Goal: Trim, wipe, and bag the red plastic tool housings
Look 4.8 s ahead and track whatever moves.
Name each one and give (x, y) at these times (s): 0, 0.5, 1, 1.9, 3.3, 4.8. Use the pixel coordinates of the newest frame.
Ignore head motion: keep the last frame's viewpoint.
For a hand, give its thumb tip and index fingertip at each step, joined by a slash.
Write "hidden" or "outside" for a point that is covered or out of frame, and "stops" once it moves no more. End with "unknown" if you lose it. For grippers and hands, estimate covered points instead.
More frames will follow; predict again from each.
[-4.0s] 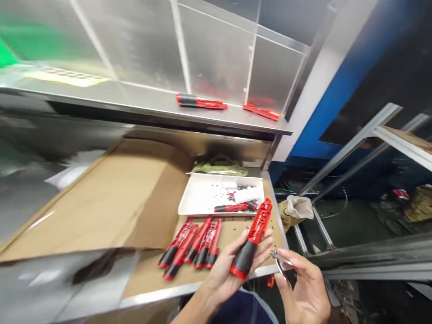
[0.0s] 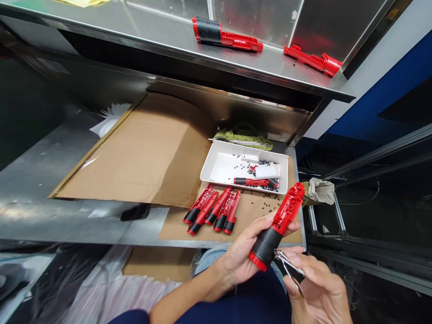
red tool housing with black grip: (277, 227) (278, 227) (278, 227) (278, 225) (263, 221) (251, 237)
left hand: (276, 217)/(287, 216) (279, 220)/(288, 216) (276, 218)/(289, 220) (278, 217)/(287, 219) (260, 211)/(276, 223) (266, 215)/(275, 226)
right hand: (289, 277)/(301, 278) (285, 275)/(295, 275) (292, 279)/(306, 279) (292, 273)/(304, 271) (311, 200)/(294, 187) (274, 224)/(276, 228)

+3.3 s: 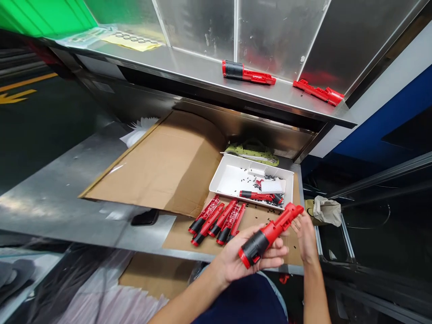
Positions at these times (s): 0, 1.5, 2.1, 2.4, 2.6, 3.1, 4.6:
red tool housing with black grip: (270, 235) (257, 251) (263, 250) (255, 247) (252, 247) (257, 252) (265, 231)
left hand: (267, 225)/(282, 238) (272, 229)/(281, 242) (280, 224)/(284, 227) (270, 224)/(274, 241) (264, 225)/(273, 241) (274, 235)/(286, 239) (268, 232)/(267, 218)
right hand: (316, 218)/(300, 203) (280, 240)/(281, 244) (286, 230)/(284, 232) (294, 227)/(292, 223) (297, 227)/(293, 227) (274, 251)/(275, 245) (259, 248)/(258, 238)

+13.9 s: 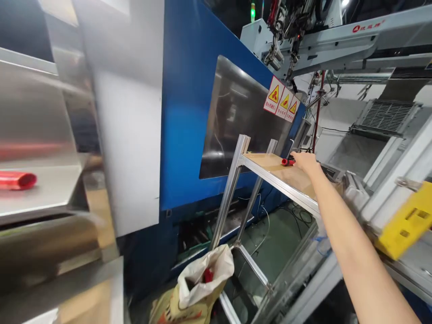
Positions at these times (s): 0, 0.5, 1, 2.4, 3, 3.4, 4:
red tool housing with black grip: (289, 162) (282, 161) (246, 221) hidden hidden hidden hidden
right hand: (291, 163)/(293, 157) (279, 162)/(282, 160) (259, 254)/(256, 237) unknown

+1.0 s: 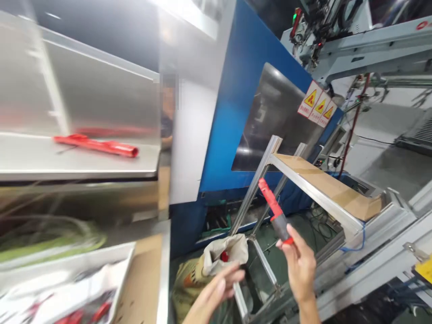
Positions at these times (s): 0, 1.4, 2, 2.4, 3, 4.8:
right hand: (285, 242)/(282, 227) outside unknown

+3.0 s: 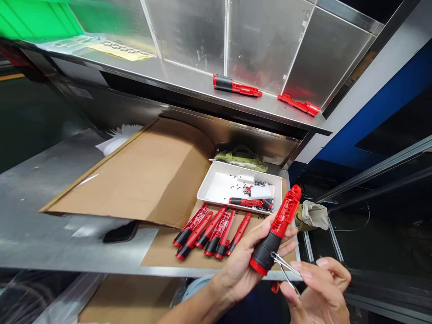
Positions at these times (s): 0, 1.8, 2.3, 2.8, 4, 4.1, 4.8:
metal nail clippers: (286, 267) (304, 281) (291, 276) (310, 290) (291, 272) stops
red tool housing with black grip: (277, 230) (282, 236) stops
left hand: (271, 223)/(284, 214) (279, 227)/(290, 215) (283, 231)/(290, 216) (283, 231)/(291, 216) (287, 230)/(291, 213) (288, 229)/(292, 214) (286, 228)/(294, 216)
right hand: (286, 274)/(299, 282) (301, 293)/(320, 307) (288, 285)/(302, 297) (307, 298)/(320, 318) (288, 279)/(304, 291) (288, 280)/(304, 292) unknown

